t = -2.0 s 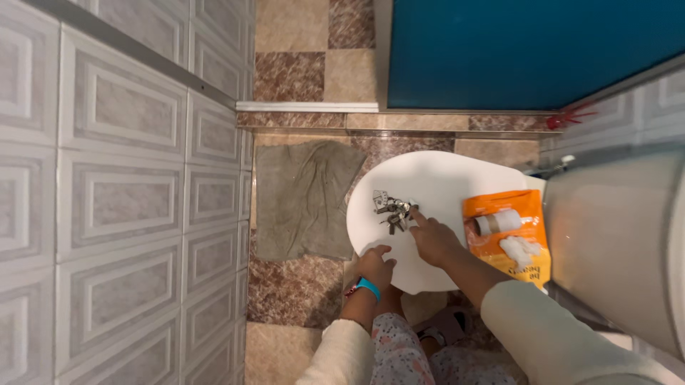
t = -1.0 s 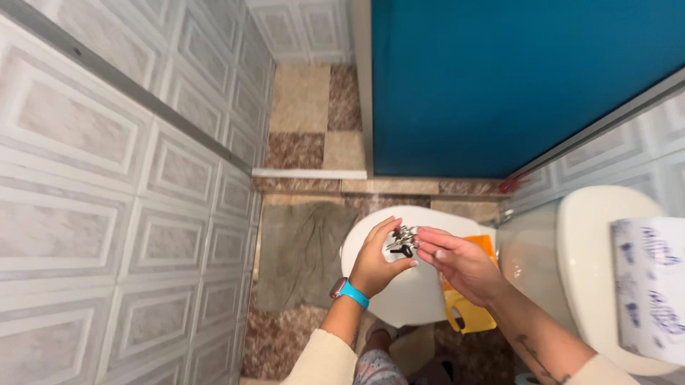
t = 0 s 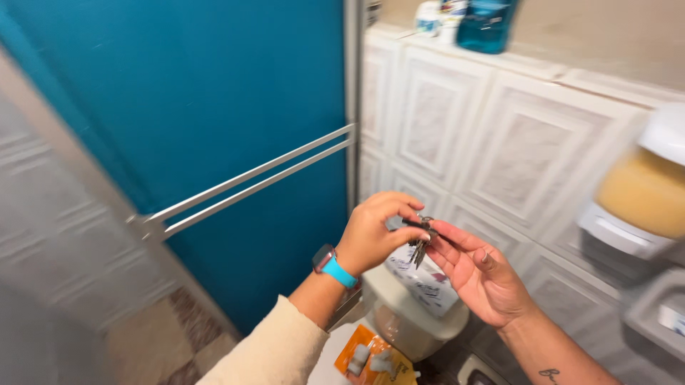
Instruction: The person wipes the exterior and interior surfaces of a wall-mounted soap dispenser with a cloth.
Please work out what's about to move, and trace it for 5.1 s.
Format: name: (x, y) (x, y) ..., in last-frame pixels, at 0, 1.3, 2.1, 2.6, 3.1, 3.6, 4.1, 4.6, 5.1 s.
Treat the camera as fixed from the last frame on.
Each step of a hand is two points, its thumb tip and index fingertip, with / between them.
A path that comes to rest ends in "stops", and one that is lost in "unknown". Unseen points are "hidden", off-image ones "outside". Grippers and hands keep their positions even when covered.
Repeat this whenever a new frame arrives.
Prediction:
bunch of keys: (421, 237) outside outside hidden hidden hidden hidden hidden hidden
left hand: (429, 236)/(416, 223) outside unknown
right hand: (480, 252)/(434, 225) outside unknown

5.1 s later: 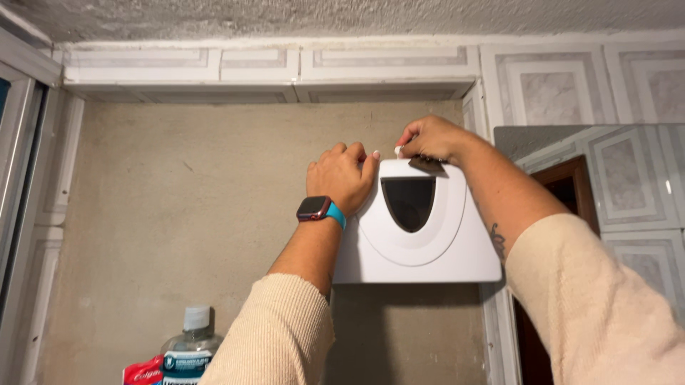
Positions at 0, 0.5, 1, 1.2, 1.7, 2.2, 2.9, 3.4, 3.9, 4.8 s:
bunch of keys: (425, 161) (427, 167) (415, 162) (414, 161) (412, 155) (413, 154) (411, 153) (412, 152) (420, 153) (474, 166)
left hand: (374, 156)/(363, 167) (367, 155)/(360, 165) (368, 151)/(362, 162) (367, 152)/(362, 162) (367, 151)/(363, 160) (368, 152)/(364, 162) (366, 150)/(360, 160) (366, 150)/(361, 161) (367, 153)/(364, 162) (360, 155)/(357, 168)
right hand: (399, 157)/(400, 146) (392, 157)/(391, 142) (380, 158)/(379, 145) (386, 155)/(386, 145) (390, 157)/(390, 147) (395, 161)/(393, 150) (388, 154)/(393, 152) (394, 158)/(392, 151) (400, 158)/(397, 149) (443, 159)/(435, 164)

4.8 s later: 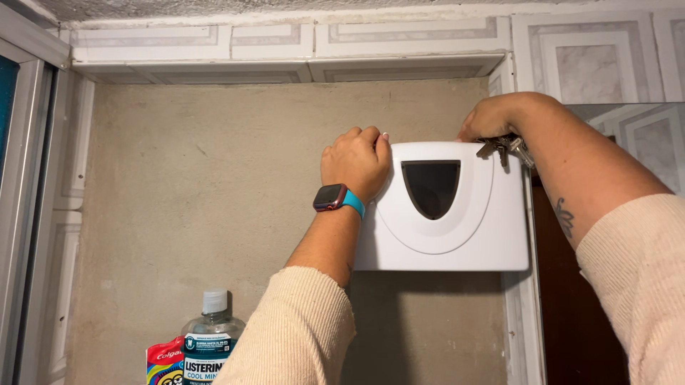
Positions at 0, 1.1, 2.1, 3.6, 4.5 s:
bunch of keys: (503, 149) outside outside (510, 206) (564, 367)
white dispenser cover: (439, 206) (439, 206) (439, 206) (439, 213) (451, 256)
left hand: (381, 137)/(377, 151) outside (336, 382)/(333, 378) (416, 178)/(383, 148) (412, 315)/(392, 272)
right hand: (470, 141)/(460, 146) outside/(297, 379) (346, 353)/(343, 344) (483, 142)/(481, 152) (558, 275)/(544, 252)

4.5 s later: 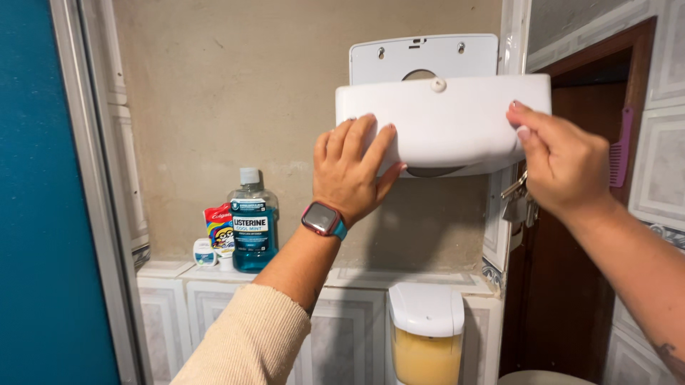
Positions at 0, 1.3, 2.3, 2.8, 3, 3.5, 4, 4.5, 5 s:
bunch of keys: (520, 201) outside outside outside outside outside hidden hidden hidden
white dispenser cover: (443, 124) (449, 205) stops
crumpled white cloth: hidden hidden outside outside outside outside outside outside (441, 243)
left hand: (404, 161)/(389, 128) outside/(401, 384) outside outside outside outside outside outside (430, 279)/(442, 255)
right hand: (526, 127)/(518, 108) (395, 346)/(379, 334) outside outside outside outside outside outside (443, 257)/(452, 248)

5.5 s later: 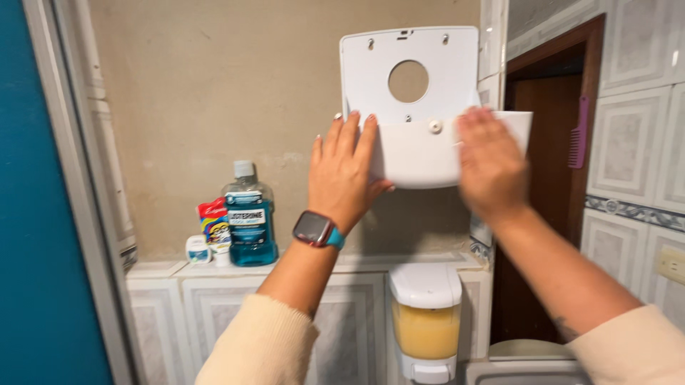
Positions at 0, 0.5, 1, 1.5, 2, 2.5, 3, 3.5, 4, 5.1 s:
white dispenser cover: (428, 153) (432, 151) (425, 150) (440, 151) (427, 152) (433, 148) (435, 146) (439, 144) (445, 149) (436, 153)
crumpled white cloth: (467, 126) (457, 119) (449, 110) (531, 126) (494, 134) (441, 164) (392, 159) (417, 123) (340, 139) (413, 123)
left hand: (386, 188)/(373, 118) (389, 189)/(375, 119) (390, 185)/(374, 118) (394, 183)/(376, 118) (395, 182)/(337, 142) (388, 180)/(341, 142) (384, 180)/(340, 144) (381, 178)/(339, 142) (373, 184)/(353, 154) (410, 172)/(344, 124)
right hand: (464, 138)/(458, 119) (455, 151)/(441, 130) (450, 131)/(438, 116) (538, 141)/(540, 119) (499, 156)/(490, 146) (450, 187)/(434, 185) (406, 189)/(388, 178) (427, 153)/(411, 137) (348, 170)/(336, 162) (429, 132)/(421, 128)

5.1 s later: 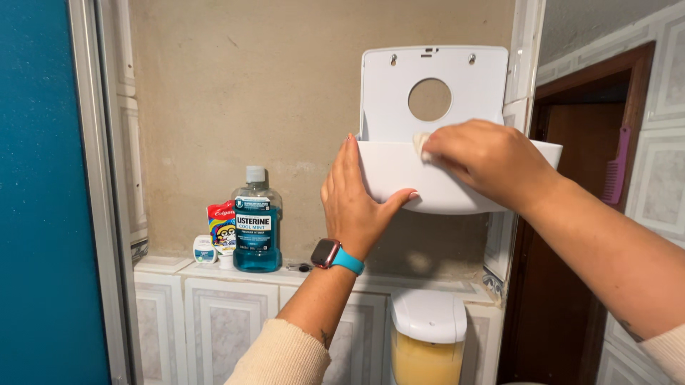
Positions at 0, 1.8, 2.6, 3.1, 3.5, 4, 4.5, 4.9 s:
white dispenser cover: (449, 176) (437, 197) (449, 192) (457, 190) stops
crumpled white cloth: (423, 144) (510, 208) (506, 263) (503, 312) (490, 197) (524, 90) (392, 86) (395, 89)
left hand: (416, 195)/(350, 140) (394, 241)/(392, 195) unknown
right hand: (438, 156)/(429, 151) (515, 202)/(513, 210) unknown

